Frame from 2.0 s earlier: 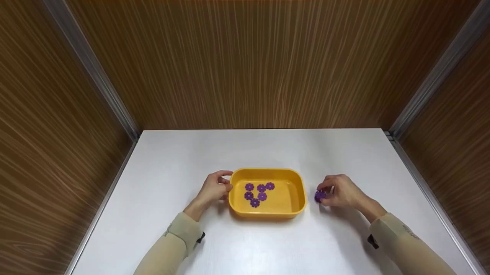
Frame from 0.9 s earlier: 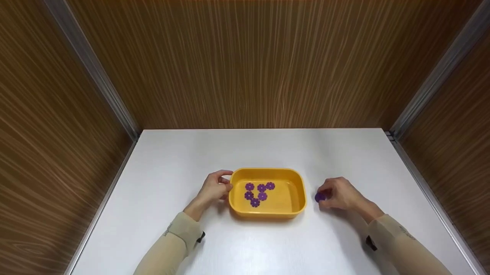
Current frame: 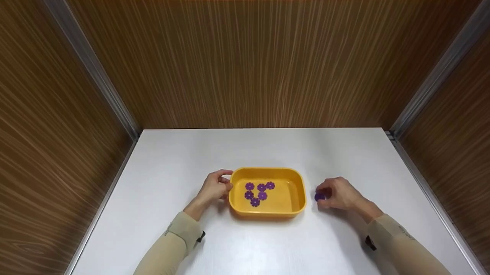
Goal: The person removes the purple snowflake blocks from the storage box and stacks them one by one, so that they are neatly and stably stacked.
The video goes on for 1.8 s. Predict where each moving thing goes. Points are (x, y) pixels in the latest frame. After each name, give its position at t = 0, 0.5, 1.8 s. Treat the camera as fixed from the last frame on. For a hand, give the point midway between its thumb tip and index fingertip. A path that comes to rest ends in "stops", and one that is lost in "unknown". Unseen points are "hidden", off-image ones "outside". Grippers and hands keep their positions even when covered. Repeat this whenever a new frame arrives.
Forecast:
right hand: (321, 195) (314, 185) (289, 183)

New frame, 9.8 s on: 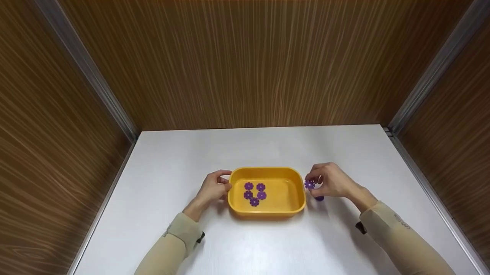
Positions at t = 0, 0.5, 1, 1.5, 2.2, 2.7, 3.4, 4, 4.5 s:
purple snowflake block: (310, 184) (316, 189) (319, 192) (319, 194) (319, 194) (319, 194) (318, 197) hidden hidden
right hand: (312, 185) (317, 189) (321, 192) (321, 194) (322, 196) (321, 196) (313, 185) (295, 186) (281, 188)

